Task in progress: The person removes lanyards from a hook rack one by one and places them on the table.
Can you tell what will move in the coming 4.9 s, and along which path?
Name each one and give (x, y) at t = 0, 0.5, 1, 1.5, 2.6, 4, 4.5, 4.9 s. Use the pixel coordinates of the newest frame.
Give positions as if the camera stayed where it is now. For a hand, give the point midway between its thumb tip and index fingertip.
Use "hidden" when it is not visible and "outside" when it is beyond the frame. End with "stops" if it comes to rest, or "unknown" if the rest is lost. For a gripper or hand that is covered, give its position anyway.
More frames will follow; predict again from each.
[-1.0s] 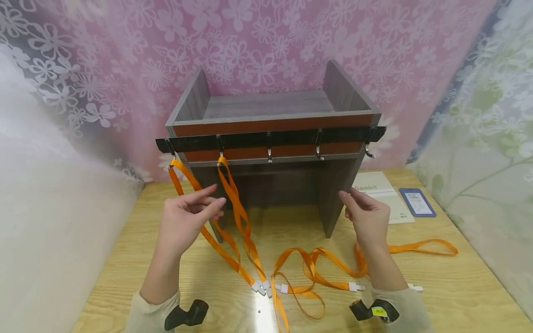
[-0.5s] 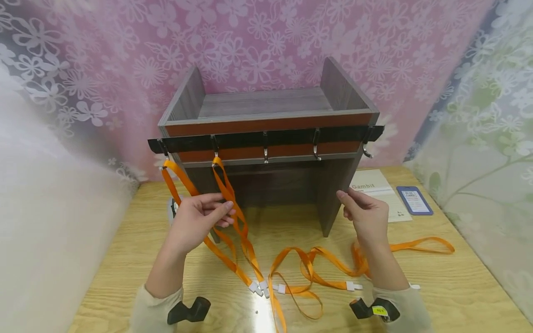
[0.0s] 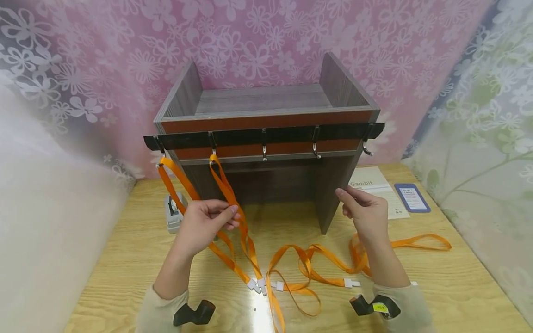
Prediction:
orange lanyard with white clip: (239, 219) (236, 216) (209, 187) (181, 217) (187, 272) (213, 284) (216, 297) (214, 301)
left hand: (244, 211) (240, 207) (226, 202) (183, 224) (182, 267) (214, 281) (219, 282) (223, 284)

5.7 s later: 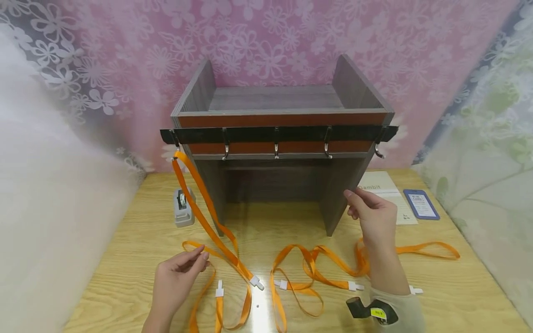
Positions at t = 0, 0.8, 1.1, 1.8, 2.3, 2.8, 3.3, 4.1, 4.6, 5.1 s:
orange lanyard with white clip: (210, 222) (210, 222) (210, 222) (219, 217) (215, 202) (196, 178) (170, 178) (114, 216) (112, 229) (137, 245)
left hand: (213, 252) (202, 212) (204, 209) (221, 205) (217, 197) (205, 187) (177, 184) (126, 220) (124, 234) (148, 251)

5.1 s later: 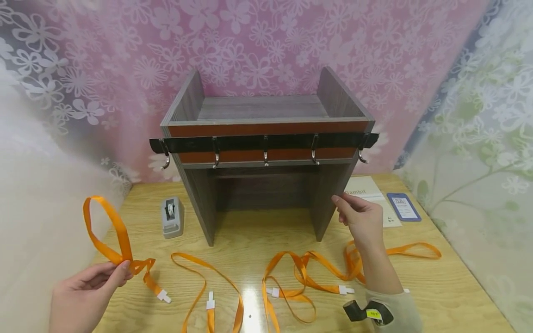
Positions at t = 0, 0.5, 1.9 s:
orange lanyard with white clip: (124, 257) (138, 269) (157, 290)
left hand: (136, 262) (155, 282) (164, 313)

